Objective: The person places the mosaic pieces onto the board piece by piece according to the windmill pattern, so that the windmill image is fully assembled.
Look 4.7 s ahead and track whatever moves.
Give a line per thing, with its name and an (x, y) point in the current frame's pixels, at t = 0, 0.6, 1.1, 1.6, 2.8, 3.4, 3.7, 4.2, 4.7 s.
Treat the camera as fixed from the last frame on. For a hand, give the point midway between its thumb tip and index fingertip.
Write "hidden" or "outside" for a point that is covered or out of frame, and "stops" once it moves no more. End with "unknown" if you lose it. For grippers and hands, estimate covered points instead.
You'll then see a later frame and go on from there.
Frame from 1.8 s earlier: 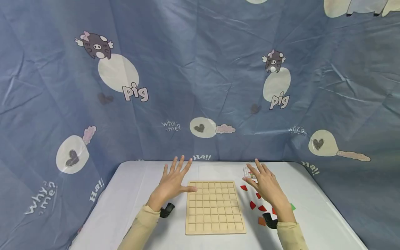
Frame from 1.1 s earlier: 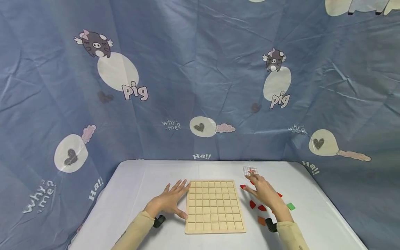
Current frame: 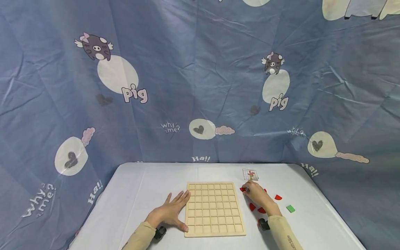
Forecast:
red quarter-circle mosaic piece: (243, 189) (243, 190) (246, 190) (246, 189) (246, 191) (247, 192) (247, 192) (245, 188) (235, 186)
right hand: (238, 190) (240, 192) (241, 193) (242, 192) (242, 190) (243, 191) (243, 191) (242, 187) (231, 185)

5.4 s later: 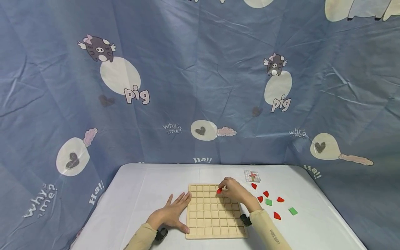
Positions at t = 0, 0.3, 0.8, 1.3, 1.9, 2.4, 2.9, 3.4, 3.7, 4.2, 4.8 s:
right hand: (215, 191) (211, 193) (209, 194) (209, 194) (210, 193) (210, 193) (222, 188) (244, 186) (253, 190) (258, 197) (256, 200)

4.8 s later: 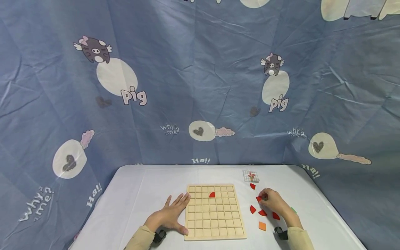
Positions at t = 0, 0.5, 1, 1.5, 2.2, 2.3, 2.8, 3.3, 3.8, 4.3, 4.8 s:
red quarter-circle mosaic piece: (259, 199) (258, 198) (254, 197) (250, 196) (251, 196) (251, 196) (251, 199) (251, 199) (249, 197) stops
right hand: (255, 200) (253, 199) (250, 198) (245, 197) stops

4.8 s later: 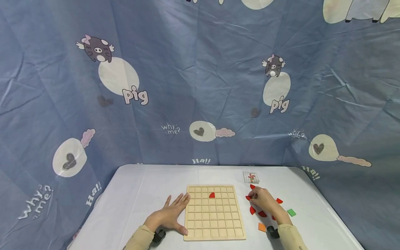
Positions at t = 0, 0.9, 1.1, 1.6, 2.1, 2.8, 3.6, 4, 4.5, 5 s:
red quarter-circle mosaic piece: (248, 198) (235, 194) (228, 195) (217, 198) (213, 201) stops
right hand: (245, 199) (230, 195) (224, 196) (213, 198) (208, 202) (208, 201) (208, 201) (213, 199) (236, 201) (248, 210)

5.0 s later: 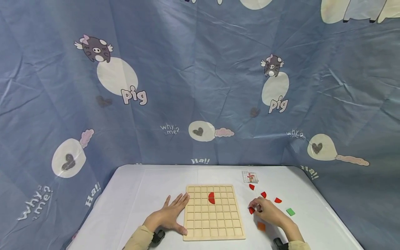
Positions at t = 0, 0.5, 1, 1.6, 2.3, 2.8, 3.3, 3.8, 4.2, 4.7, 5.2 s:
red quarter-circle mosaic piece: (251, 210) (250, 210) (250, 203) (250, 202) (251, 204) (250, 203) (251, 203) (252, 206) (252, 207) (253, 205) (251, 202)

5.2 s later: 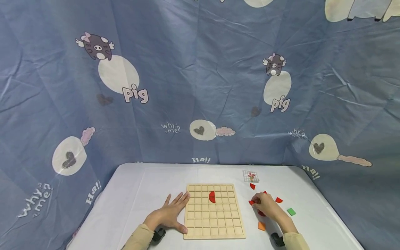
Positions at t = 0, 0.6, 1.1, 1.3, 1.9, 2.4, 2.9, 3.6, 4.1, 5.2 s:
red quarter-circle mosaic piece: (252, 202) (252, 202) (252, 201) (252, 201) (251, 204) (244, 202) (227, 201) (220, 201) stops
right hand: (248, 204) (248, 204) (247, 203) (247, 201) (246, 203) (241, 201) (224, 199) (216, 200) (214, 200) (237, 188)

